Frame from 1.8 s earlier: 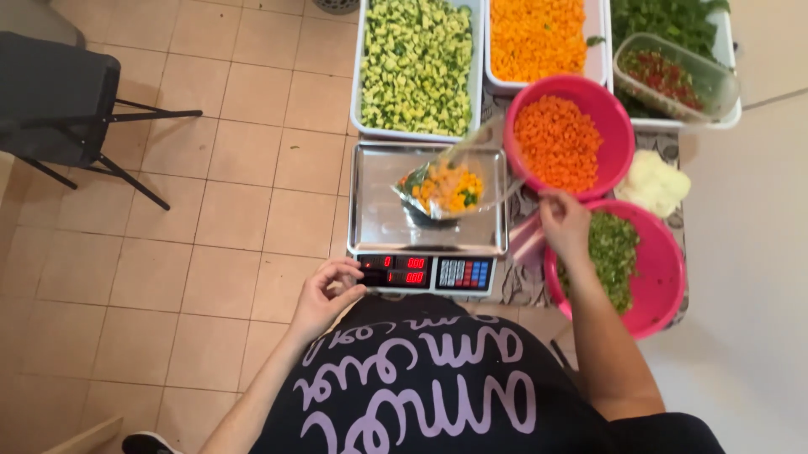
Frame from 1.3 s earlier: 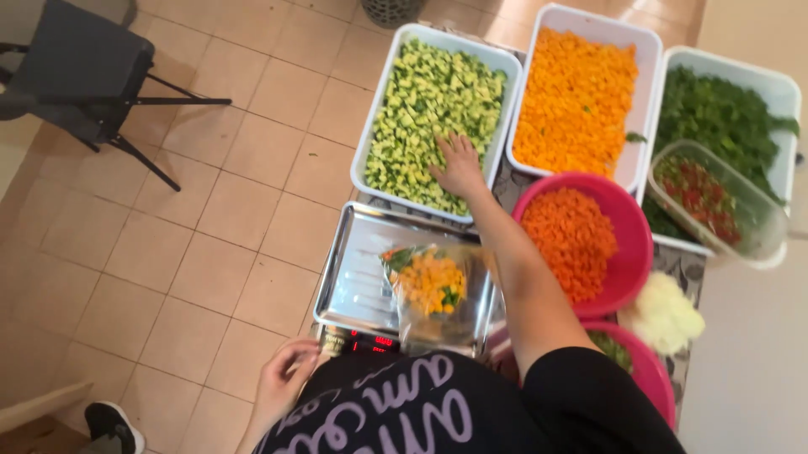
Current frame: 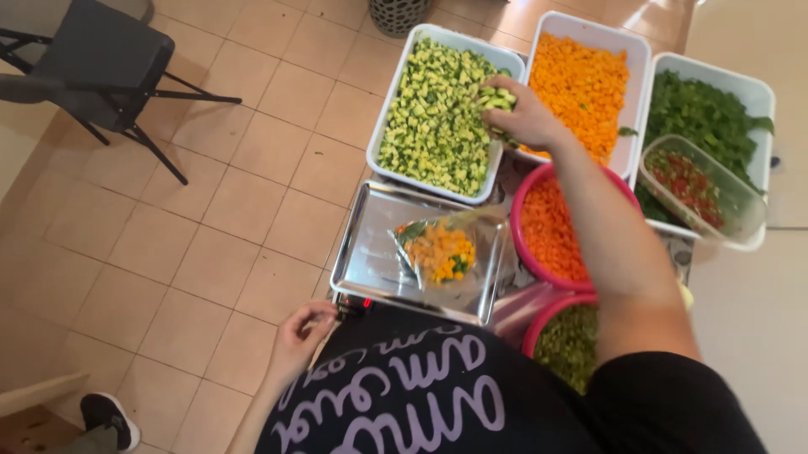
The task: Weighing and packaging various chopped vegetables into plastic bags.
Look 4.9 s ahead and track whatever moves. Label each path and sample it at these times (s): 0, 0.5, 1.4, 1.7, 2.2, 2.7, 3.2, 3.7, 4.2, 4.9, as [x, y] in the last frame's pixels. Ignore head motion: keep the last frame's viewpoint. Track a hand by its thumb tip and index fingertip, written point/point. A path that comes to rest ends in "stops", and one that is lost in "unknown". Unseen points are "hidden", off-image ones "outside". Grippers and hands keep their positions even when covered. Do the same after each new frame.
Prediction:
clear plastic bag of mixed vegetables: [442, 252] [438, 253] [444, 247] [448, 244] [447, 250] [447, 250] [447, 250] [459, 256] [449, 252] [443, 249]
handful of diced zucchini: [497, 101] [476, 241] [447, 243] [447, 243] [447, 243] [447, 243] [447, 243] hidden hidden hidden
handful of diced zucchini: hidden hidden hidden hidden hidden hidden [485, 117] [515, 185] [470, 203] hidden
left hand: [333, 320]/[335, 314] [320, 326]/[323, 320] [299, 353]/[303, 346] [308, 348]/[310, 342] [329, 353]/[319, 319] [326, 340]/[326, 326] [355, 319]/[357, 307] [447, 252]/[471, 223] [443, 234]/[467, 202] [444, 228]/[455, 208]
right hand: [486, 120]/[479, 89] [486, 271]/[468, 243] [476, 245]/[470, 224] [482, 256]/[491, 252] [491, 171]/[486, 164] [442, 173]/[460, 161] [474, 115]/[473, 122] [493, 188]/[493, 190] [473, 221]/[473, 205] [481, 252]/[464, 229]

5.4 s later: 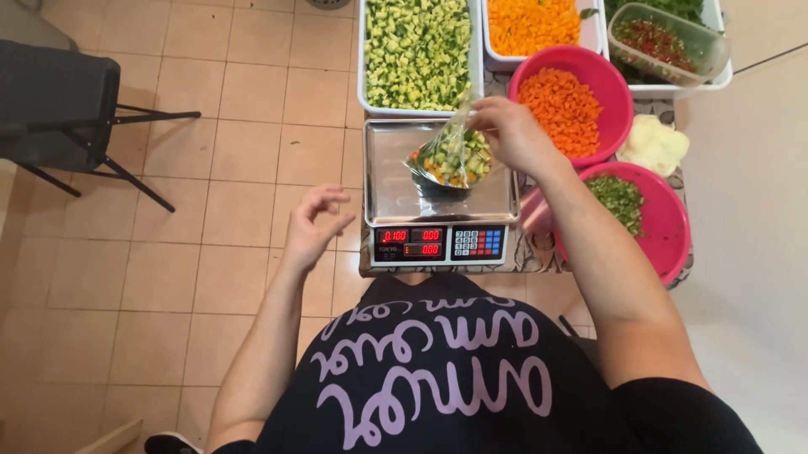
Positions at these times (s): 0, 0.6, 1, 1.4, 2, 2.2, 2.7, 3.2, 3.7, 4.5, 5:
clear plastic bag of mixed vegetables: [452, 156] [468, 156] stops
green square bowl of corn slices: hidden [577, 408] [577, 408] [577, 408] [611, 373] [594, 347] [590, 338] [564, 325] [463, 271] [386, 257] [500, 301]
handful of corn cob slices: hidden hidden [649, 428] [649, 428] [649, 428] [649, 428] [649, 428] [530, 299] [535, 156] [483, 172] [483, 172]
left hand: [357, 212]/[350, 195] [381, 251]/[382, 235] [442, 280]/[442, 279] [493, 327]/[490, 323] [483, 353]/[480, 346] [511, 365]/[501, 346] [522, 356]/[520, 308] [493, 343]/[489, 291] [411, 313]/[405, 268] [341, 311]/[349, 281] [422, 316]/[431, 285]
right hand: [487, 134]/[476, 130] [555, 322]/[553, 323] [562, 385]/[553, 391] [598, 400]/[589, 408] [590, 409]/[579, 419] [594, 396]/[585, 405] [635, 375]/[645, 353] [549, 319]/[527, 289] [533, 178]/[529, 137] [464, 170]/[475, 123] [576, 304]/[561, 283]

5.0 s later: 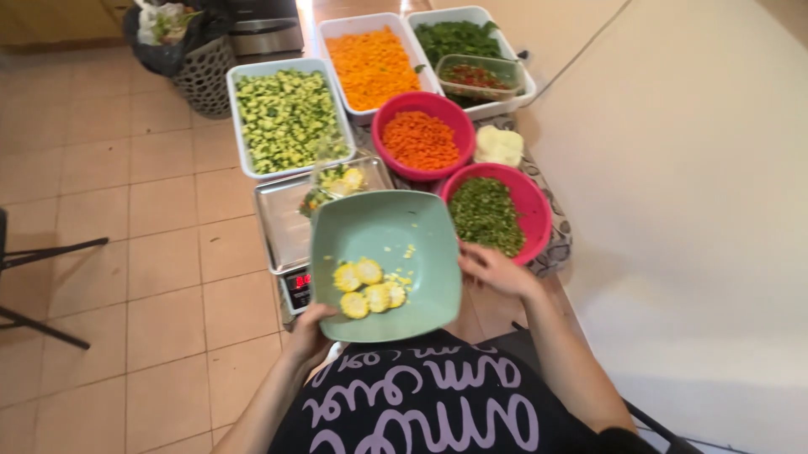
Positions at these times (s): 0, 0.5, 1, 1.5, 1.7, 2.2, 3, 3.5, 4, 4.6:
clear plastic bag of mixed vegetables: [335, 180] [335, 180] [339, 142] [309, 197] [286, 300] [259, 421] [339, 184] [331, 175] [331, 175] [336, 200]
green square bowl of corn slices: [385, 265] [532, 334] [551, 355] stops
handful of corn cob slices: [346, 182] [346, 182] hidden hidden hidden [259, 399] [308, 258] [339, 166] [339, 166] [347, 190]
left hand: [336, 315]/[344, 290] [445, 299]/[430, 254] [338, 131]/[329, 126] [271, 171]/[260, 169] [258, 301]/[260, 300] [231, 425]/[230, 426] [326, 190]/[320, 192] [266, 226]/[249, 207] [288, 225]/[259, 203] [236, 335]/[193, 326]
right hand: [460, 255]/[452, 249] [560, 368]/[554, 369] [552, 387]/[549, 378] [517, 364]/[514, 354] [446, 313]/[442, 291] [413, 271]/[396, 249] [464, 323]/[461, 314] [445, 245]/[434, 235] [458, 211]/[445, 183] [376, 174]/[369, 169]

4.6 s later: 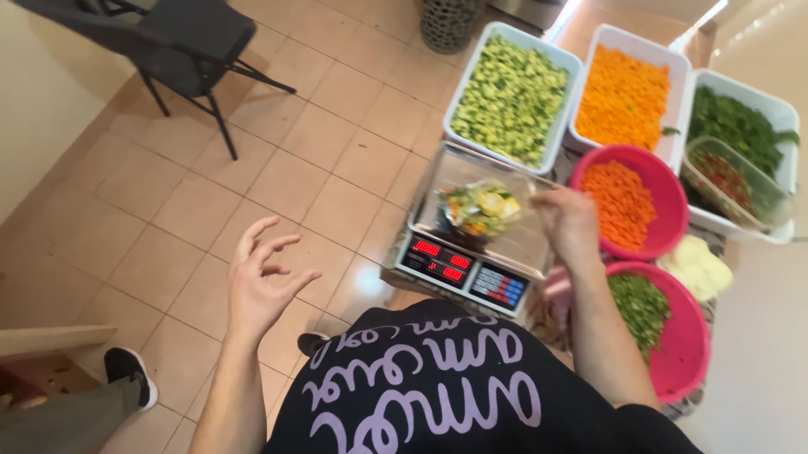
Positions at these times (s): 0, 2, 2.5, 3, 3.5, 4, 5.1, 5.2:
clear plastic bag of mixed vegetables: [482, 208] outside outside hidden hidden hidden hidden hidden
handful of corn cob slices: [499, 204] outside hidden hidden hidden hidden hidden hidden
left hand: [322, 272]/[297, 238] outside outside [256, 431]/[255, 447] [364, 320]/[366, 328] [490, 316]/[513, 310] [658, 351]/[659, 339] [688, 362]/[689, 346]

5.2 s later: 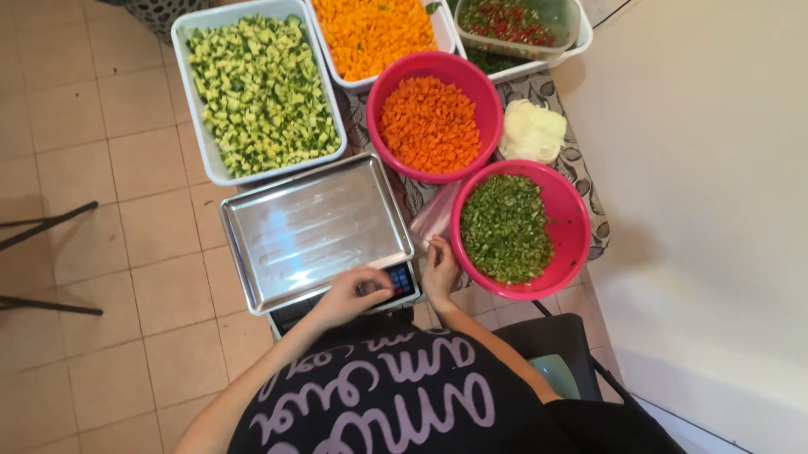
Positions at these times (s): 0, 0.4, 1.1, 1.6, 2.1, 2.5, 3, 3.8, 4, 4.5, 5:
clear plastic bag: [434, 217] [442, 221] [471, 225] [359, 219] [277, 302] [290, 369] [336, 366] [339, 314] [381, 347] [435, 270] [460, 205]
left hand: [384, 285]/[380, 267] [444, 254]/[436, 220] [400, 205]/[405, 199] [295, 214]/[289, 215] [217, 297]/[216, 284] [299, 351]/[278, 351] [317, 368]/[327, 362] [290, 333]/[314, 294] [352, 370]/[379, 348] [394, 308]/[402, 258] [429, 221]/[456, 178]
right hand: [416, 257]/[418, 254] [422, 251]/[427, 248] [496, 202]/[494, 169] [442, 226]/[431, 212] [352, 290]/[350, 274] [291, 365]/[301, 342] [365, 355]/[368, 329] [421, 298]/[401, 280] [470, 260]/[467, 239] [479, 244]/[490, 198] [489, 233]/[489, 203]

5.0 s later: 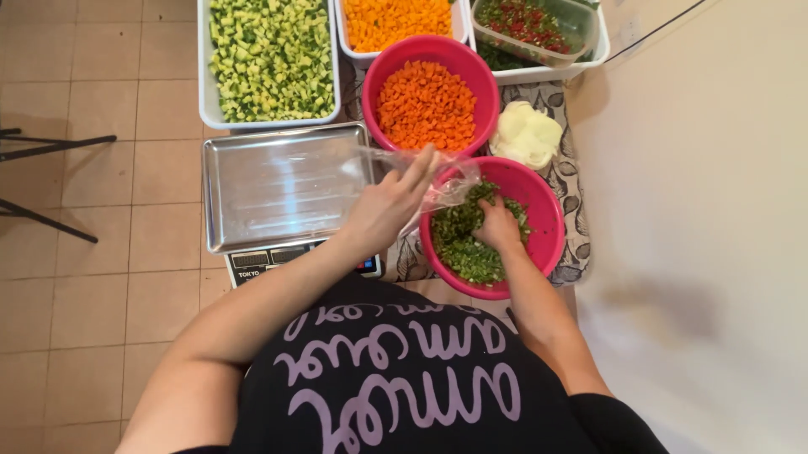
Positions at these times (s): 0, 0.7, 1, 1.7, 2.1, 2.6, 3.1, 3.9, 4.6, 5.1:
clear plastic bag: [429, 183] [461, 198] [473, 190] [451, 156] [323, 137] [300, 180] [300, 180] [316, 173] [317, 202] [308, 185]
handful of chopped green beans: [486, 204] [510, 221] [492, 165] [437, 182] [323, 155] [295, 189] stops
left hand: [401, 195]/[434, 156] [479, 226]/[515, 190] [483, 193]/[493, 139] [429, 136]/[455, 90] [306, 152]/[313, 106] [239, 190]/[230, 166] [262, 239]/[218, 198] [295, 174]/[309, 133] [285, 197]/[307, 149] [306, 173]/[302, 133]
right hand: [475, 233]/[482, 204] [504, 188]/[502, 186] [467, 162]/[482, 155] [463, 157]/[468, 129] [355, 160]/[341, 109] [446, 152]/[443, 135] [513, 220]/[495, 211] [322, 163]/[316, 163] [327, 185]/[337, 171] [495, 194]/[492, 179]

